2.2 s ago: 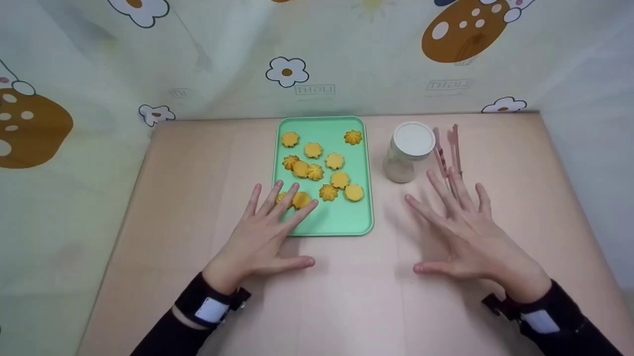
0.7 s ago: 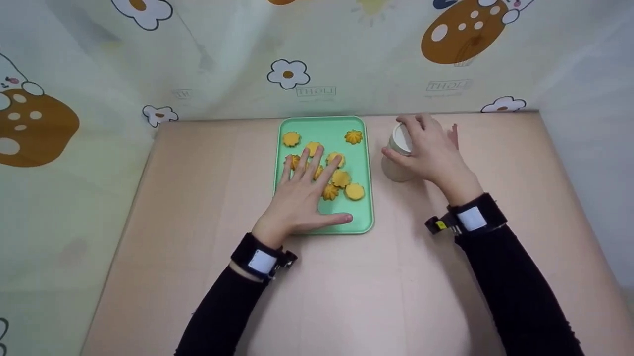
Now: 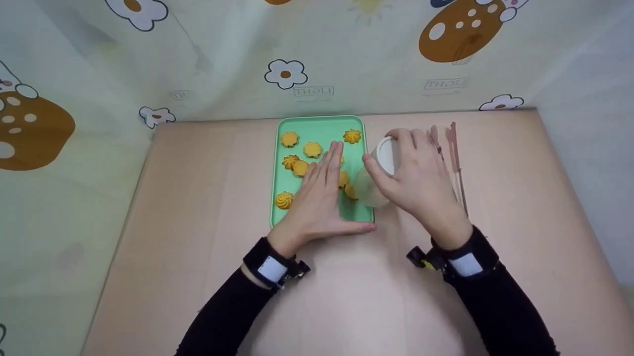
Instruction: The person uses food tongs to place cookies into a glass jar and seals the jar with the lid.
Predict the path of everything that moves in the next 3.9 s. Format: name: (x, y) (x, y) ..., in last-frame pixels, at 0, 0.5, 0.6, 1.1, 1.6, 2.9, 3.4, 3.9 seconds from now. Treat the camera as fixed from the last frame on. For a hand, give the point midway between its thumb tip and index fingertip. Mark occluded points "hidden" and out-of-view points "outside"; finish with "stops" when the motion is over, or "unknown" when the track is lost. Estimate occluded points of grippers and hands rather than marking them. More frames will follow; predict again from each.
clear glass jar: (376, 183) (357, 212) (357, 217) (358, 235) (354, 240) (358, 260) (357, 253) (355, 241)
round white jar lid: (398, 156) (370, 201) (368, 207) (365, 231) (362, 233) (363, 258) (361, 251) (359, 235)
left hand: (354, 187) (364, 211) (364, 215) (366, 236) (362, 242) (368, 265) (367, 253) (359, 239)
right hand: (374, 151) (348, 196) (344, 202) (342, 231) (340, 239) (341, 269) (343, 243) (343, 233)

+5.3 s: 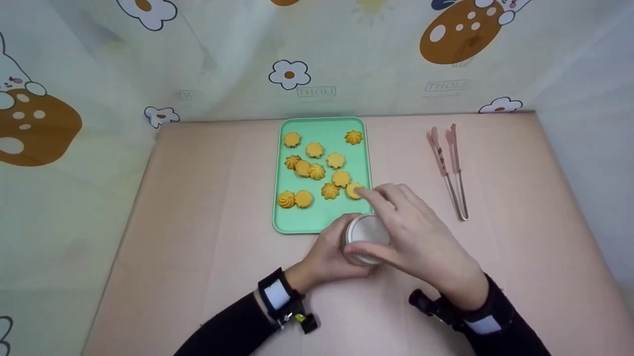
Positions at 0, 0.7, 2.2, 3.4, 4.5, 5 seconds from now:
round white jar lid: (369, 237) (369, 231) (366, 228) (411, 173) (402, 170) (401, 170)
left hand: (366, 244) (364, 240) (363, 239) (370, 249) (375, 260) (375, 262)
right hand: (347, 223) (354, 231) (345, 228) (402, 173) (394, 170) (427, 154)

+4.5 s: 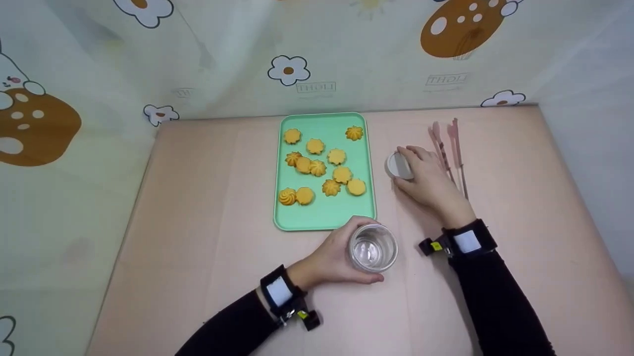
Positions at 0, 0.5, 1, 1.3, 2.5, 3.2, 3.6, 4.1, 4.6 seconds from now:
pink food tongs: (454, 165) (454, 165) (451, 165) (450, 165) (435, 160) (390, 192) (387, 193) (387, 197) (386, 198)
right hand: (395, 166) (429, 149) (448, 160) (449, 159) (432, 162) (397, 194) (397, 198) (394, 201) (391, 203)

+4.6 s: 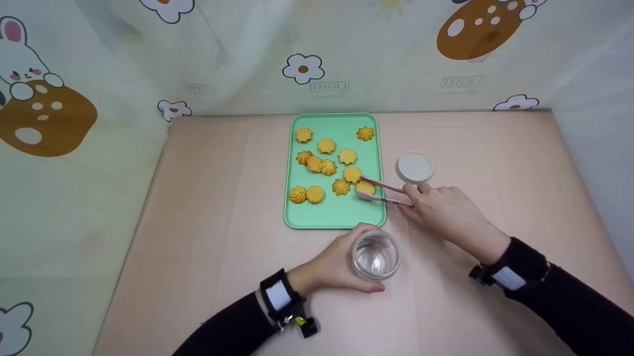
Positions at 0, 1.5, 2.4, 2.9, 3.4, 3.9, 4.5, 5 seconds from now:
pink food tongs: (402, 197) (422, 242) (418, 249) (419, 244) (413, 193) (399, 170) (394, 176) (387, 178)
yellow flower-shaped cookie: (366, 188) (375, 247) (372, 256) (373, 263) stops
right hand: (403, 203) (439, 249) (431, 256) (432, 250) (424, 205) (404, 178) (396, 184) (390, 185)

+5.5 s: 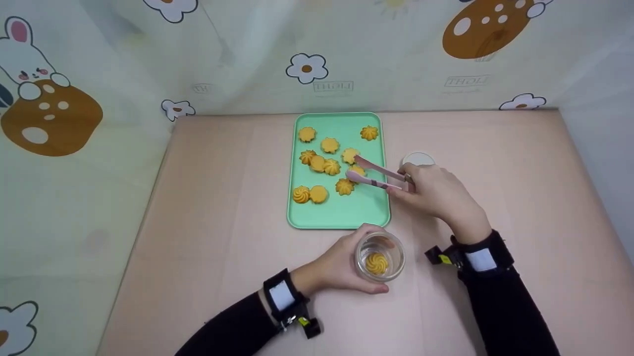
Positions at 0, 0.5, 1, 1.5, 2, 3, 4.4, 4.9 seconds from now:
pink food tongs: (389, 179) (390, 176) (386, 182) (382, 184) (378, 177) (423, 222) (420, 245) (418, 225)
yellow flower-shaped cookie: (357, 173) (357, 173) (356, 173) (348, 175) (336, 170) (371, 234) (380, 262) (380, 262)
right hand: (391, 188) (392, 184) (390, 190) (384, 192) (384, 186) (438, 229) (437, 253) (432, 235)

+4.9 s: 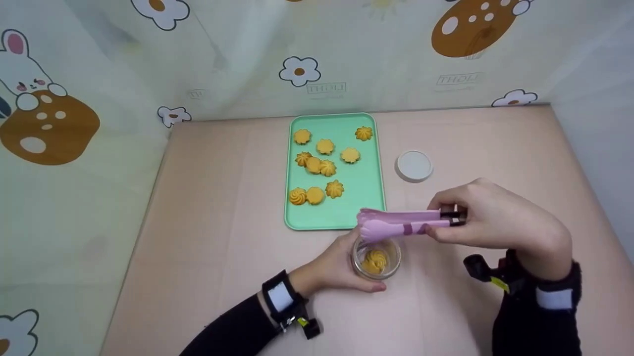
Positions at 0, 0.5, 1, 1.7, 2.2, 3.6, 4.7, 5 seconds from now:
pink food tongs: (412, 222) (402, 157) (382, 156) (378, 162) (377, 165) (392, 155) (419, 199) (420, 211)
yellow flower-shaped cookie: (350, 156) (350, 156) (350, 156) (350, 156) (347, 156) (357, 144) (368, 208) (370, 224)
right hand: (426, 232) (406, 172) (385, 168) (381, 175) (382, 177) (399, 168) (435, 207) (438, 217)

